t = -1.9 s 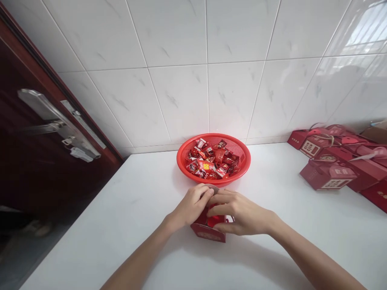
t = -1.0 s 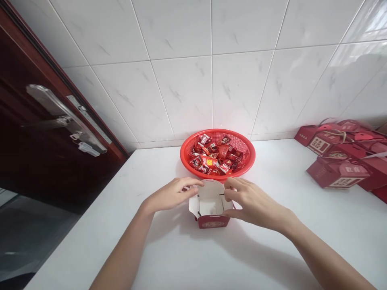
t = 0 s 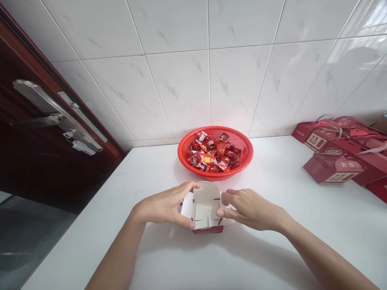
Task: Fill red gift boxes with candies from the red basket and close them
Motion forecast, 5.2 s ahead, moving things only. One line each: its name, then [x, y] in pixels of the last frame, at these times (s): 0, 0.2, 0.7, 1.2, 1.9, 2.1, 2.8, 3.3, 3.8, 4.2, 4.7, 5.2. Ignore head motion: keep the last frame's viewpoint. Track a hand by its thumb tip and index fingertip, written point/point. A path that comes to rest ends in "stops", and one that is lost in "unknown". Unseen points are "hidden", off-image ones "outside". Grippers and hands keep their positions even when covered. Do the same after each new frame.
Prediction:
red gift box with white interior: [206, 212] [206, 211] [201, 210] [200, 210] [197, 210] [197, 208] stops
handful of red wrapped candies: hidden hidden hidden hidden hidden hidden hidden hidden [215, 143] [214, 143] [227, 138] [227, 140]
left hand: [196, 227]/[200, 191] [199, 226]/[200, 189] [202, 227]/[201, 185] [191, 226]/[201, 182] [184, 204]/[199, 186] [183, 205]/[197, 184] [188, 190]/[193, 179] [206, 161]/[207, 150] [216, 141]/[214, 137] [216, 142]/[214, 138] [211, 163]/[208, 157] [205, 138]/[206, 136]
right hand: [213, 216]/[227, 211] [211, 225]/[225, 212] [205, 224]/[220, 211] [203, 230]/[218, 208] [199, 246]/[204, 185] [199, 234]/[203, 181] [208, 201]/[208, 188] [221, 138]/[221, 143] [215, 146]/[215, 144] [217, 143]/[217, 142] [227, 139]/[230, 139] [227, 141]/[229, 140]

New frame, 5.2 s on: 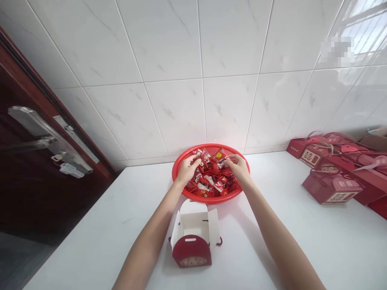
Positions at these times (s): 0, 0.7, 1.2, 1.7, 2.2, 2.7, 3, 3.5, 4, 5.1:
left hand: [201, 158]/[202, 155] [212, 173]/[214, 170] [210, 179]/[213, 176] [211, 189]/[210, 183] [204, 162]/[201, 161] [201, 163]/[199, 159] [205, 171]/[206, 163] [218, 182]/[222, 180] [209, 163]/[212, 155] [214, 190]/[222, 189]
right hand: [224, 160]/[226, 159] [214, 162]/[213, 163] [218, 157]/[217, 158] [219, 157]/[220, 158] [224, 155]/[224, 155] [223, 156]/[224, 156] [223, 156]/[224, 156] [223, 156]/[223, 156] [219, 158]/[221, 158] [221, 157]/[225, 156]

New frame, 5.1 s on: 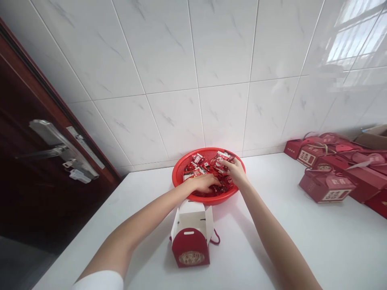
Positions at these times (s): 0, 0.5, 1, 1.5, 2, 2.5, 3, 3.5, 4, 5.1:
handful of red wrapped candies: [224, 160] [223, 161] [225, 159] [219, 164] [219, 164] [218, 164] [218, 164] [218, 166] [217, 166] [221, 162]
left hand: [213, 192]/[221, 191] [211, 196]/[215, 197] [213, 166]/[209, 158] [211, 159]/[210, 159] [211, 161]/[211, 156] [212, 162]/[211, 159] [212, 162]/[208, 152] [211, 161]/[207, 152] [211, 162]/[208, 152] [212, 168]/[217, 167]
right hand: [217, 159]/[222, 158] [217, 161]/[221, 158] [220, 158]/[223, 156] [215, 164]/[217, 159] [215, 164]/[217, 159] [215, 166]/[216, 160] [215, 166]/[217, 159] [214, 167]/[214, 162] [213, 171]/[211, 164] [218, 164]/[219, 160]

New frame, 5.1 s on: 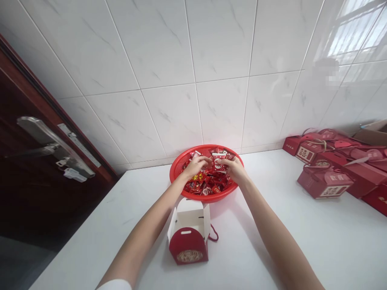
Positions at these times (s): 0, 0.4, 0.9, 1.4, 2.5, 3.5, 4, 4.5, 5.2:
handful of red wrapped candies: [220, 160] [220, 160] [220, 159] [221, 159] [203, 172] [191, 197] [190, 216] [189, 225] [190, 226]
orange-red wrapped candy: hidden hidden [213, 176] [204, 160] [188, 166] [175, 192] [174, 207] [168, 219] [174, 214]
left hand: [210, 166]/[215, 164] [214, 192]/[224, 184] [215, 187]/[217, 180] [209, 165]/[206, 154] [187, 167]/[189, 164] [189, 200]/[192, 186] [178, 210]/[183, 218] [172, 234]/[165, 233] [174, 225]/[177, 228]
right hand: [216, 161]/[217, 157] [216, 161]/[217, 157] [216, 161]/[218, 157] [218, 160]/[219, 155] [200, 177]/[196, 167] [184, 212]/[182, 189] [187, 234]/[187, 212] [188, 240]/[190, 235] [191, 229]/[191, 219]

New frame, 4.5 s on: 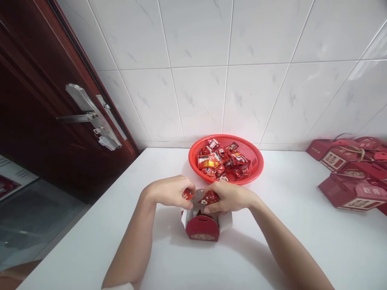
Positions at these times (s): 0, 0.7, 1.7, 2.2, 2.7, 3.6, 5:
orange-red wrapped candy: [188, 194] [193, 191] [211, 169] [215, 164] [218, 162] [218, 162] [214, 158]
left hand: [191, 207]/[185, 204] [193, 200]/[195, 203] [208, 163]/[214, 153] [212, 164]/[214, 167] [214, 166]/[218, 169] [220, 167]/[220, 168] [214, 161]/[215, 162]
right hand: [204, 215]/[207, 211] [206, 206]/[207, 199] [208, 173]/[209, 174] [216, 167]/[218, 166] [226, 157]/[228, 162] [222, 158]/[225, 165] [215, 163]/[219, 162]

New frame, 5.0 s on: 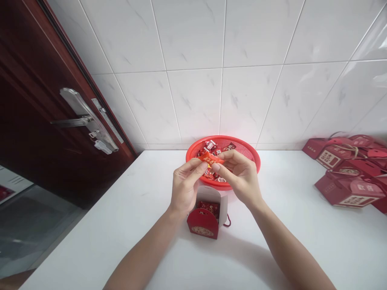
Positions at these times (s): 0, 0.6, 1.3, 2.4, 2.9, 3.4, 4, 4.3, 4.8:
orange-red wrapped candy: [210, 160] [211, 165] [214, 166] [214, 165] [213, 168] [212, 166] [214, 167] [213, 165] [214, 175]
left hand: [209, 163]/[211, 164] [210, 168]/[209, 160] [211, 169]/[209, 166] [211, 169]/[212, 164] [211, 171]/[213, 167] [210, 166]/[210, 165] [209, 161]/[210, 160] [214, 170]/[212, 160] [206, 184]/[209, 182]
right hand: [211, 165]/[215, 164] [210, 169]/[211, 166] [211, 170]/[212, 165] [211, 170]/[213, 167] [211, 172]/[214, 170] [211, 169]/[214, 167] [216, 167]/[217, 165] [217, 164]/[220, 165] [216, 175]/[222, 174]

